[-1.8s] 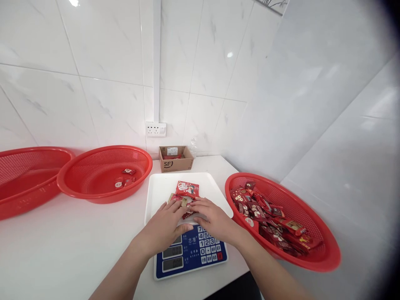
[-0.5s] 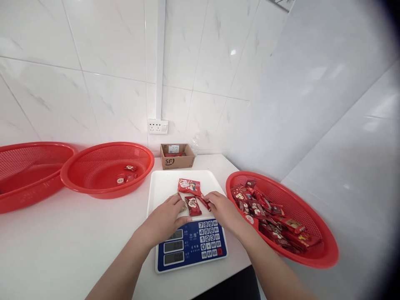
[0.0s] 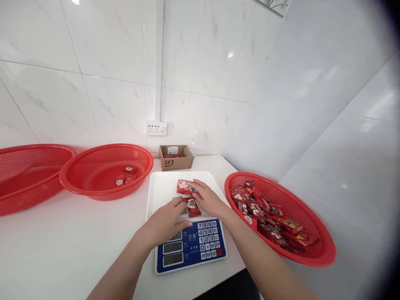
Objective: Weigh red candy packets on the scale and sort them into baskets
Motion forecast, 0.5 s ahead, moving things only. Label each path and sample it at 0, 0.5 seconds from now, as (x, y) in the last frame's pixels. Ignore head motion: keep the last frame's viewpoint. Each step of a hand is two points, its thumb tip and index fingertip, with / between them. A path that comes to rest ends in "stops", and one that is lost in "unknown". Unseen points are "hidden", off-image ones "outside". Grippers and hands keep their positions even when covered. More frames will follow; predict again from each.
left hand: (191, 222)/(191, 213) (186, 211)/(187, 208)
right hand: (196, 193)/(188, 183) (216, 201)/(210, 190)

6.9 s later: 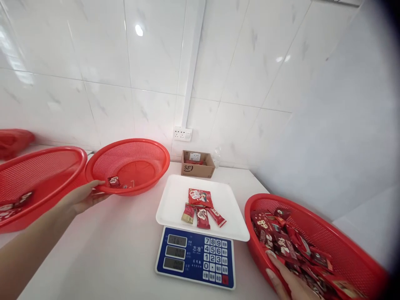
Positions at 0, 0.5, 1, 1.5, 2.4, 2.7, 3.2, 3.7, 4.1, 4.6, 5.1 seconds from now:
small round red plastic basket: (128, 166) (136, 168) (137, 165) stops
square red candy packet: (201, 197) (201, 197) (201, 197) (207, 194) (206, 202) (206, 207) (205, 202) (206, 202) (204, 203) (200, 201) (200, 201)
red and gold candy packet: (188, 214) (188, 214) (191, 213) hidden hidden hidden hidden hidden hidden (184, 209) (177, 211)
left hand: (105, 184)/(106, 180) (127, 184)/(125, 178) (195, 218)/(201, 209) (209, 223)/(213, 202) (214, 218)/(211, 203) (213, 219)/(214, 206) (209, 220)/(211, 198) (210, 224)/(212, 207) (207, 225)/(211, 198) (184, 216)/(193, 197) (175, 215)/(184, 204)

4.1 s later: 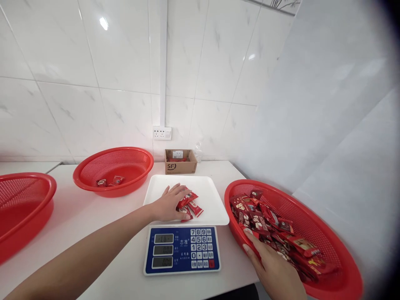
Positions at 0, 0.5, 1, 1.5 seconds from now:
red and gold candy packet: hidden (170, 208) (162, 211) (170, 213)
left hand: (191, 219)/(193, 192) (168, 214)/(176, 195) (158, 215)/(167, 203) (164, 213)/(171, 218)
right hand: (248, 245)/(245, 232) (247, 245)/(245, 230) (182, 228)/(177, 216) (184, 214)/(179, 207)

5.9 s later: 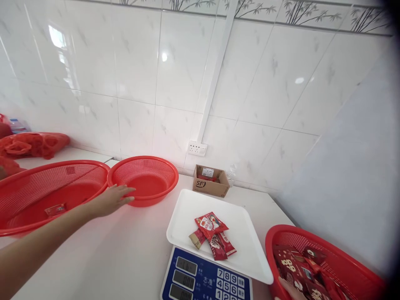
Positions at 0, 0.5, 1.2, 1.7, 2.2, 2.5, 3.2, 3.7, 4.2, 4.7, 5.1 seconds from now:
small round red plastic basket: (143, 180) (152, 181) stops
square red candy packet: (211, 224) (211, 224) (211, 224) (211, 224) (220, 222) (212, 212) hidden hidden hidden hidden hidden
red and gold candy packet: (198, 238) (198, 238) (202, 238) (174, 203) hidden hidden hidden hidden hidden hidden hidden
dark red candy packet: (217, 247) (217, 247) (217, 247) (217, 247) (217, 247) (217, 247) (223, 246) (215, 249) (206, 254) (197, 290) (194, 299)
slim bright red candy packet: (227, 244) (227, 244) (227, 244) (227, 244) (227, 244) (227, 244) (227, 244) (225, 235) (213, 241) (205, 259) (200, 265)
left hand: (131, 194)/(134, 189) (161, 202)/(163, 201) (208, 246)/(209, 232) (171, 206)/(177, 206) (220, 245)/(226, 228) (200, 215)/(209, 210) (224, 261)/(230, 248) (204, 226)/(217, 219) (205, 236)/(206, 233) (206, 254)/(206, 258) (202, 261)/(197, 266)

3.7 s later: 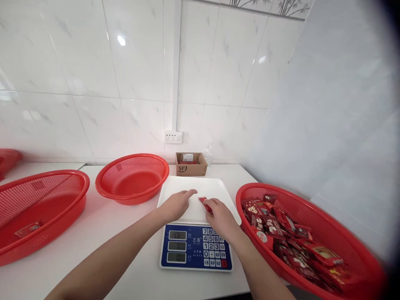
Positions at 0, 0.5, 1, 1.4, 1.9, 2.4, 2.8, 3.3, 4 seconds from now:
dark red candy packet: (196, 215) (187, 219) (181, 244) (179, 250) (185, 252) (184, 254) (185, 257) (187, 267) (187, 253)
slim bright red candy packet: (206, 204) (193, 209) (187, 223) (183, 228) (187, 226) (187, 227) (198, 224) (200, 230) (199, 220)
left hand: (187, 202)/(197, 194) (186, 207)/(188, 205) (186, 219)/(188, 222) (184, 224)/(182, 230) (185, 225)/(183, 236) (186, 223)/(184, 235) (188, 223)/(191, 223) (193, 227)/(200, 235) (194, 218)/(197, 228)
right hand: (210, 211)/(202, 204) (203, 205)/(196, 205) (184, 226)/(182, 224) (183, 231)/(180, 231) (190, 225)/(190, 238) (186, 228)/(185, 229) (200, 227)/(197, 220) (199, 232)/(199, 235) (199, 224)/(205, 241)

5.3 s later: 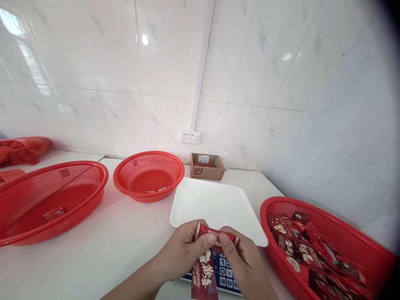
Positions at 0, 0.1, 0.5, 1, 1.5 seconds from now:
dark red candy packet: (204, 274) (207, 270) (208, 232) (214, 238) (213, 251)
slim bright red candy packet: (217, 236) (219, 235) (227, 227) (223, 227) (220, 233)
left hand: (217, 234)/(207, 245) (218, 234)/(211, 242) (204, 209)/(202, 219) (215, 227)/(217, 219) (217, 224)/(213, 239)
right hand: (217, 233)/(216, 253) (222, 229)/(219, 250) (241, 229)/(222, 223) (231, 224)/(216, 233) (219, 228)/(214, 241)

